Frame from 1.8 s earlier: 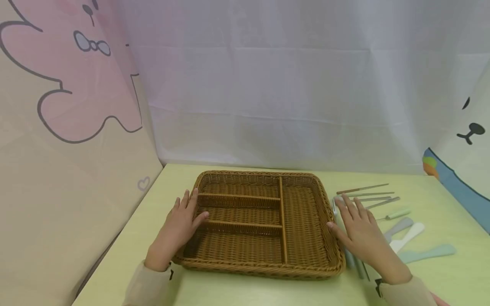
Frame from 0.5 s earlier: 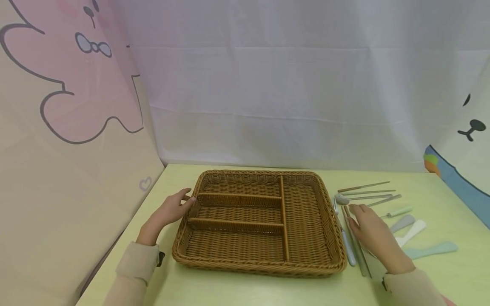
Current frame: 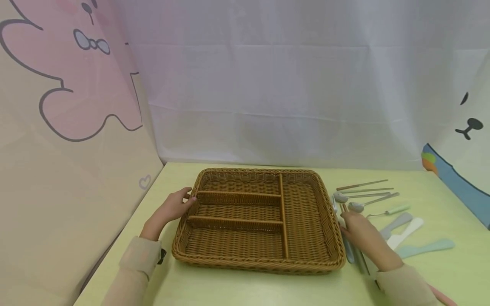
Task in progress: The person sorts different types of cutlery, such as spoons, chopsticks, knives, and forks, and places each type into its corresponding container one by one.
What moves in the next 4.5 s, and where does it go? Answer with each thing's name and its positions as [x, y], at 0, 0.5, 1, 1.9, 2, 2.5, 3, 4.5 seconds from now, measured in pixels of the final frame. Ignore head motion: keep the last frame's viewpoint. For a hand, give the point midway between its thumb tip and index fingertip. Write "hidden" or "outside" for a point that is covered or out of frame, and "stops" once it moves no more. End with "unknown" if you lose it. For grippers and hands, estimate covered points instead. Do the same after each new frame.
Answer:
fork with light blue handle: [343, 233] [342, 232] [344, 231] [350, 204] [348, 201] [326, 202] [312, 206] [311, 221]
right hand: [340, 226] [337, 231] [337, 230] [348, 202] [345, 199] [322, 196] [308, 203] [309, 223]

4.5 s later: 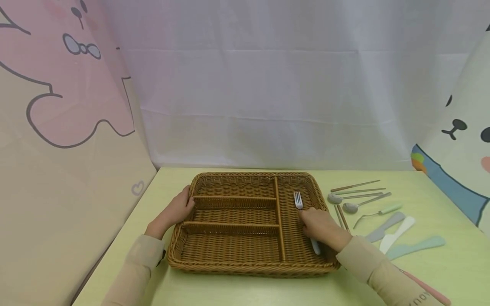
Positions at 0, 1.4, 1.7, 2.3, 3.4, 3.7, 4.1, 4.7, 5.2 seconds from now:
metal chopstick with brown handle: [348, 229] [348, 229] [348, 229] [348, 229] [351, 238] [351, 237] [354, 231] [343, 221] [328, 217]
right hand: [305, 224] [336, 209] [342, 216] [345, 219] [339, 213] [338, 211] [338, 202] [327, 196] [308, 194]

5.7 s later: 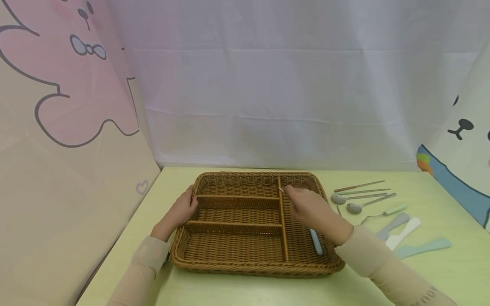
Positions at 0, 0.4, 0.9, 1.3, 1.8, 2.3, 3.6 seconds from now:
metal chopstick with brown handle: [310, 213] [292, 218] [277, 221] [268, 226] [259, 232] [257, 238] [254, 240]
right hand: [289, 199] [269, 209] [252, 214] [240, 220] [231, 231] [230, 241] [238, 246]

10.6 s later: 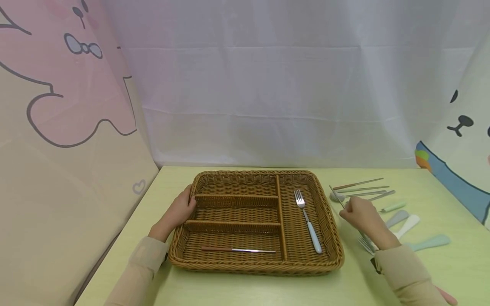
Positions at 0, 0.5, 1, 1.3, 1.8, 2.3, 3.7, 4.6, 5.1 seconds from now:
silver metal chopstick: [351, 219] [350, 212] [334, 207] [323, 204] [308, 203] [299, 202] [254, 220] [250, 234] [243, 238]
right hand: [349, 214] [341, 208] [328, 205] [317, 202] [302, 201] [289, 201] [252, 228] [252, 245] [252, 248]

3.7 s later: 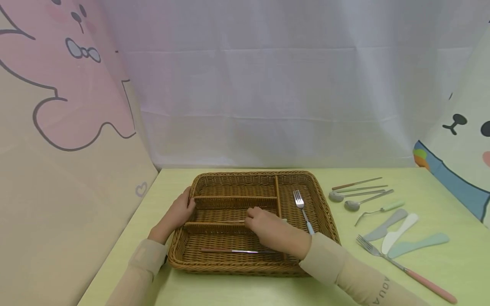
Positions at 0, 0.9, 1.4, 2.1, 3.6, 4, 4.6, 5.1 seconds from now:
silver metal chopstick: [253, 221] [250, 235] [243, 239] [243, 243] stops
right hand: [252, 229] [252, 246] [252, 249] [251, 247] [317, 217] [339, 223] [367, 245] [383, 254]

